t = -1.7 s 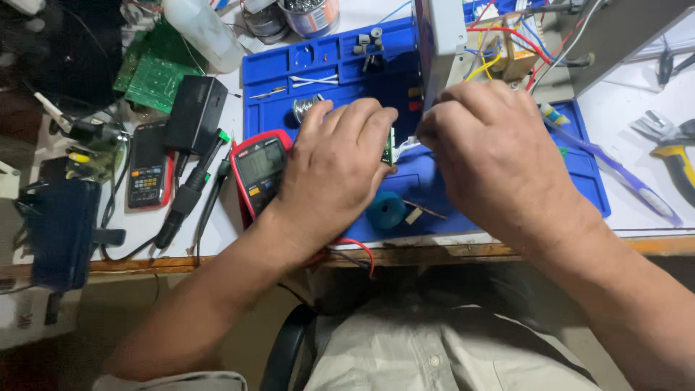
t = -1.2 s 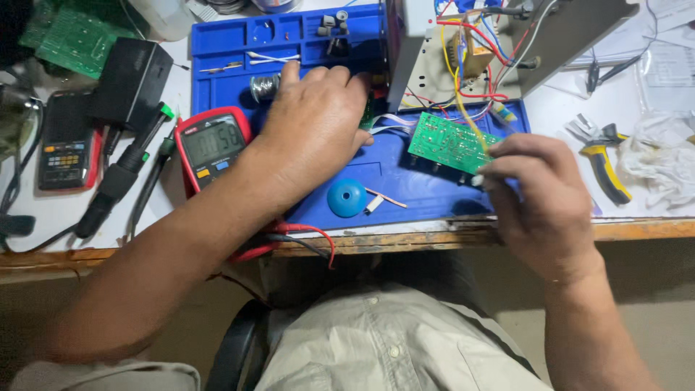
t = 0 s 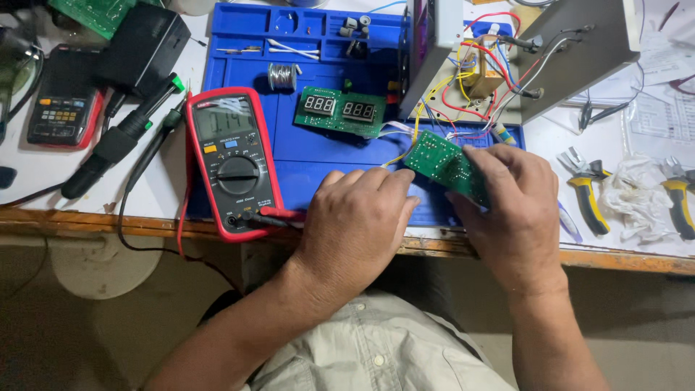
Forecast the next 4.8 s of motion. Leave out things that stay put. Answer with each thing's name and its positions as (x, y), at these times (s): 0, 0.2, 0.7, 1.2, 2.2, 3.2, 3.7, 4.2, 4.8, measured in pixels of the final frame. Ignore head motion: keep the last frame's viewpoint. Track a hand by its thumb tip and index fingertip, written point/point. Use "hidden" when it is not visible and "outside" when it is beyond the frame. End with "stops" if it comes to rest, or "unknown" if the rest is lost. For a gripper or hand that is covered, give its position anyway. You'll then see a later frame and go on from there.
green control circuit board: (448, 167) (444, 171) (461, 174) (462, 176) (463, 171) (452, 168) (420, 148) (412, 154) (405, 152)
yellow wire with connector: (418, 117) (418, 117) (418, 117) (426, 98) (420, 102) (424, 121) (482, 141) (455, 132) (446, 147)
blue and black wire with connector: hidden hidden (444, 120) (445, 104) (446, 75) (492, 123) (460, 143) stops
left hand: (417, 211)/(409, 185) (424, 211)/(423, 178) (412, 150)/(419, 149) (411, 150)/(412, 157) (420, 146)/(425, 143) (387, 160)/(383, 165) (473, 180)/(462, 178) (468, 201)/(470, 205) (431, 211)/(435, 209)
right hand: (458, 196)/(474, 155) (455, 198)/(466, 164) (465, 192)/(469, 158) (432, 133)/(432, 134) (442, 100)/(470, 110) (527, 179)/(519, 194) (474, 183)/(472, 202) (496, 189)/(497, 203) (505, 202)/(502, 202)

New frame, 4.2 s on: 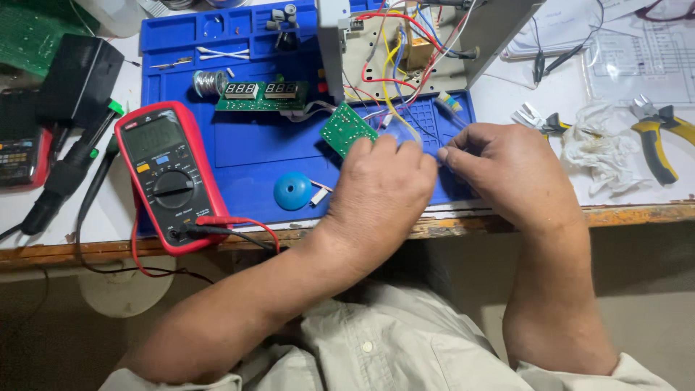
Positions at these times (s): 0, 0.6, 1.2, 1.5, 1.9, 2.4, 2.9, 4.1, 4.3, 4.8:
green control circuit board: (356, 139) (340, 139) (353, 151) stops
red multimeter probe: (135, 145) (135, 145) (135, 145) (135, 145) (145, 189) (164, 270) (492, 196) (471, 185) stops
black multimeter probe: (102, 171) (102, 171) (102, 171) (102, 171) (115, 205) (139, 266) (383, 205) (415, 200) (416, 200) (409, 190)
yellow wire with connector: (393, 109) (379, 127) (379, 118) stops
left hand: (415, 179)/(418, 182) (370, 196)/(375, 193) (177, 232)/(161, 210) (57, 259)/(52, 237) (138, 170)/(141, 168) (183, 291)/(161, 235) (376, 243)/(406, 220) (411, 224)/(420, 206) (408, 211)/(417, 198) (415, 201)/(414, 187)
right hand: (446, 161)/(450, 175) (452, 174)/(452, 174) (377, 258)/(374, 240) (339, 259)/(339, 237) (333, 295)/(325, 276) (328, 294)/(314, 268) (474, 209)/(463, 164) (453, 188)/(446, 174) stops

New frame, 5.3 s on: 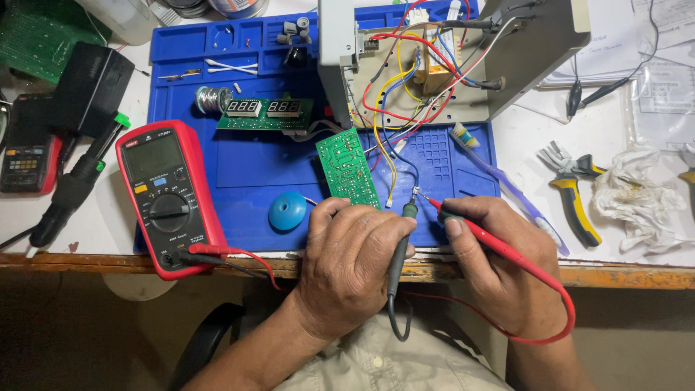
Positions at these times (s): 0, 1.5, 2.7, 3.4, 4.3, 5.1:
red multimeter probe: (477, 229) (503, 224) (500, 213) (502, 211) (485, 228) (457, 240)
black multimeter probe: (402, 241) (407, 254) (401, 262) (406, 258) (392, 264) (379, 259)
left hand: (403, 245)/(411, 231) (409, 247)/(412, 238) (387, 247)/(402, 249) (392, 238)/(406, 247) (408, 262)/(410, 245) (399, 257)/(389, 245)
right hand: (455, 230)/(450, 214) (480, 217)/(471, 206) (486, 221)/(478, 202) (485, 216)/(479, 197) (475, 228)/(471, 214) (431, 244)/(429, 225)

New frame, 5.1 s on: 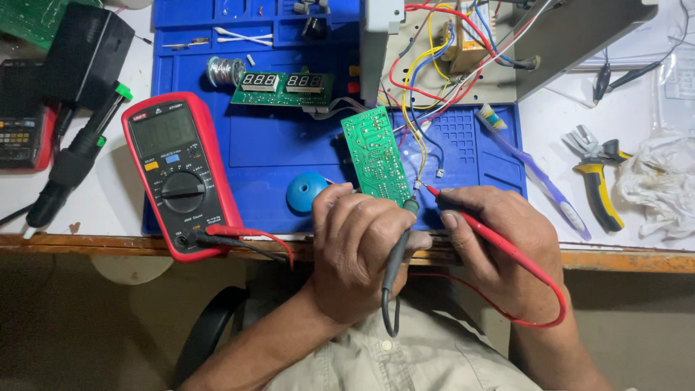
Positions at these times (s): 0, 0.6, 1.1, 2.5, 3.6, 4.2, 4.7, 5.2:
red multimeter probe: (476, 223) (476, 226) (475, 226) (517, 214) (511, 221) (459, 253) (50, 321) (117, 176)
black multimeter probe: (401, 241) (410, 241) (417, 241) (432, 250) (437, 249) (351, 268) (55, 333) (96, 188)
left hand: (421, 239)/(410, 227) (436, 242)/(418, 227) (439, 238)/(422, 227) (411, 227)/(422, 222) (415, 227)/(426, 225) (386, 308)/(377, 277) outside/(92, 351) outside
right hand: (449, 226)/(445, 208) (455, 229)/(451, 215) (453, 229)/(449, 216) (481, 207)/(466, 222) (477, 211)/(468, 202) (445, 263)/(452, 223) (327, 365)/(303, 332) (457, 252)/(466, 218)

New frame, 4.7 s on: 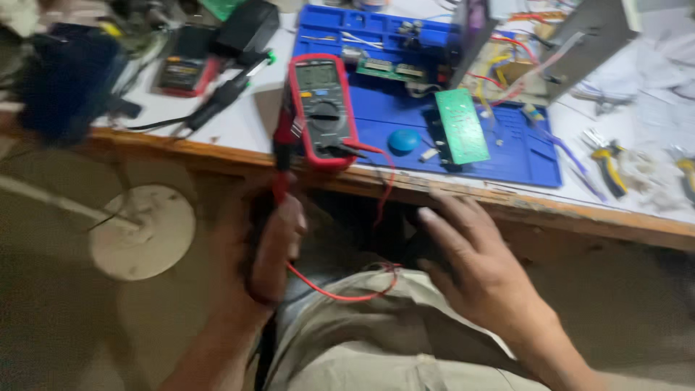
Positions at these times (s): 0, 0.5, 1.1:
red multimeter probe: (285, 147) (316, 87) (339, 42)
black multimeter probe: (282, 157) (300, 91) (314, 39)
left hand: (289, 210)/(287, 188) outside (312, 37)/(332, 13)
right hand: (426, 269)/(425, 221) (522, 210)/(530, 185) (523, 205)/(523, 186)

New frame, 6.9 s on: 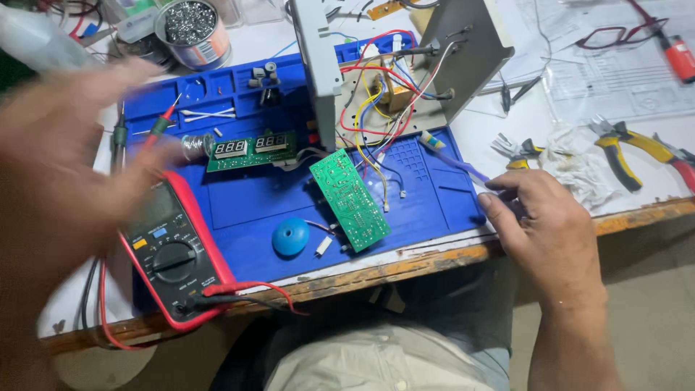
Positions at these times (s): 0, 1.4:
open grey power supply chassis: (393, 89) (393, 112)
left hand: (257, 200)/(251, 118) (375, 263)/(368, 185)
right hand: (487, 207)/(494, 194) (458, 110)/(469, 101)

